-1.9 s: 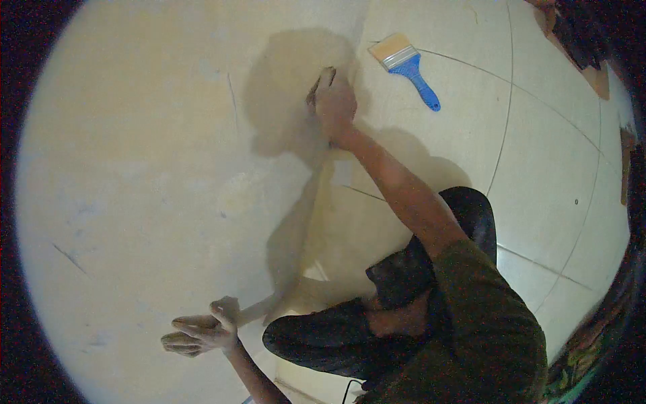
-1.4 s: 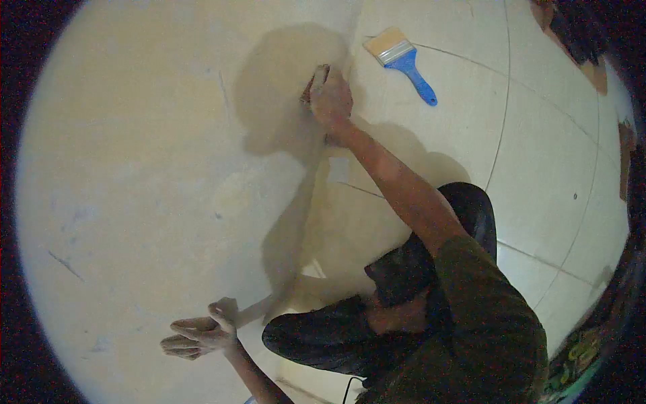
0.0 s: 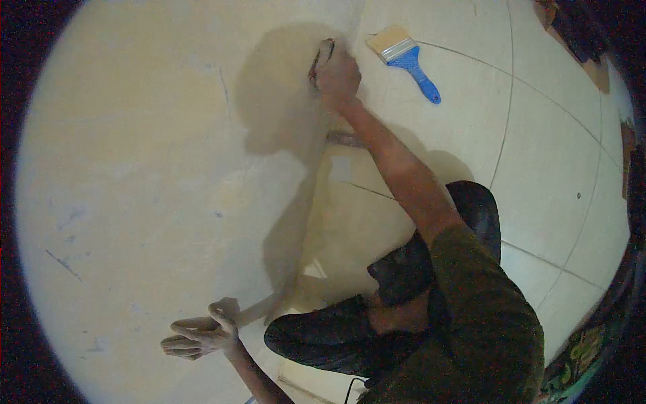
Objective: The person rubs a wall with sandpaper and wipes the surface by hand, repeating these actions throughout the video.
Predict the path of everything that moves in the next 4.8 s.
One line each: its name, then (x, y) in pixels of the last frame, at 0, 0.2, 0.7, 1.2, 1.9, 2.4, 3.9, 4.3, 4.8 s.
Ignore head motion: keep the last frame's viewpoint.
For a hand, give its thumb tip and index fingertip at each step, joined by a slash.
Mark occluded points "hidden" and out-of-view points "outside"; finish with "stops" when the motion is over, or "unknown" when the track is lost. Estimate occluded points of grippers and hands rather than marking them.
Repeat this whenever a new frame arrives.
folded dark sandpaper: (318, 63) (316, 70) (317, 65) (319, 74) (329, 67) (328, 68) (341, 53) (325, 61) (325, 56)
right hand: (323, 45)/(332, 51) (324, 48)/(334, 54) (323, 47)/(332, 52) (327, 57)/(335, 58) (330, 53)/(338, 56) (332, 53)/(340, 56) (339, 45)/(348, 45) (335, 42)/(343, 45) (332, 42)/(340, 45)

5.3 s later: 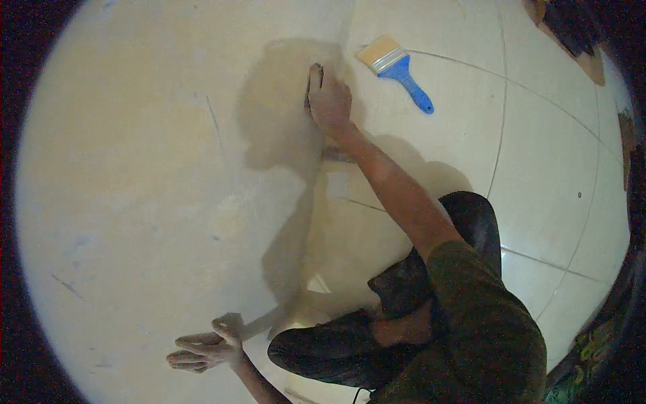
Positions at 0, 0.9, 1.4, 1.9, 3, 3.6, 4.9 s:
folded dark sandpaper: (312, 89) (316, 95) (335, 183) (339, 258) (336, 230) (341, 231) (222, 199)
left hand: (213, 323)/(173, 341) (217, 324)/(179, 343) (227, 328)/(185, 338) unknown
right hand: (311, 76)/(321, 67) (316, 75)/(327, 74) (328, 175)/(336, 166) (333, 259)/(348, 250) (336, 231)/(342, 224) (338, 235)/(347, 220) (217, 209)/(221, 186)

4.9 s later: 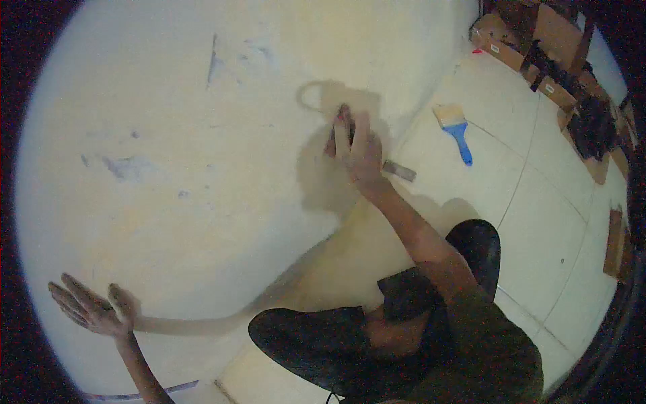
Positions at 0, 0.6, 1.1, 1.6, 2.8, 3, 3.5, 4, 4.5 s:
folded dark sandpaper: (341, 130) (347, 123) (348, 124) (349, 118) (335, 128) (331, 160) (320, 173) (337, 109) (337, 158)
left hand: (107, 283)/(61, 271) (110, 272)/(66, 257) (102, 274)/(63, 262) unknown
right hand: (337, 133)/(344, 123) (346, 113)/(349, 108) (345, 119)/(351, 112) (345, 109)/(354, 106) (331, 126)/(338, 118) (325, 144)/(330, 137) (318, 149)/(324, 138) (334, 101)/(336, 96) (335, 143)/(341, 137)

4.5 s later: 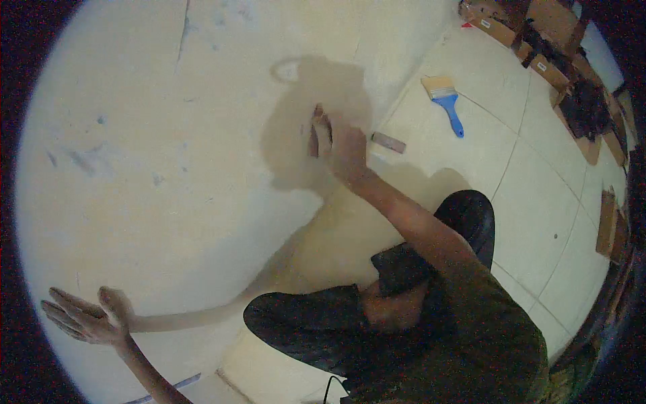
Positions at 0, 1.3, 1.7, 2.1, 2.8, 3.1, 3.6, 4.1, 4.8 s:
folded dark sandpaper: (319, 131) (331, 124) (325, 105) (321, 112) (343, 89) (334, 135) (331, 138) (328, 122) (323, 128)
left hand: (97, 287)/(50, 284) (99, 296)/(54, 296) (97, 296)/(53, 293) (99, 300)/(54, 296) (108, 294)/(57, 286) (106, 292)/(56, 285) (110, 289)/(57, 286) (107, 294)/(52, 291) unknown
right hand: (316, 115)/(322, 108) (325, 120)/(325, 109) (321, 103)/(319, 94) (321, 115)/(317, 106) (328, 90)/(338, 96) (326, 120)/(334, 121) (318, 128)/(326, 124) (316, 117)/(326, 116) (313, 117)/(323, 112)

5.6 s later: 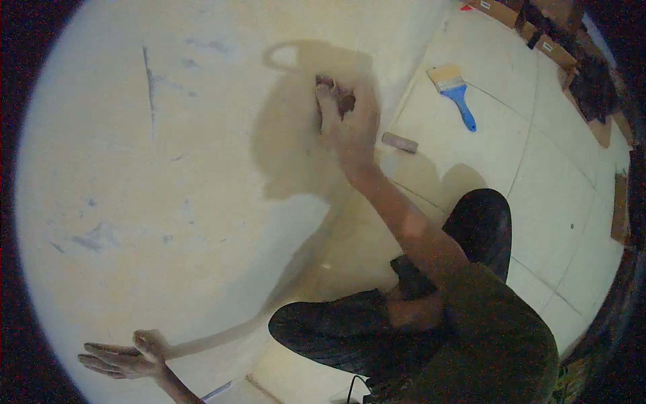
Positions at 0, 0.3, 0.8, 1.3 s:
folded dark sandpaper: (336, 98) (334, 111) (332, 84) (337, 90)
right hand: (318, 108)/(330, 97) (320, 111)/(334, 114) (314, 95)/(328, 90) (323, 101)/(335, 97)

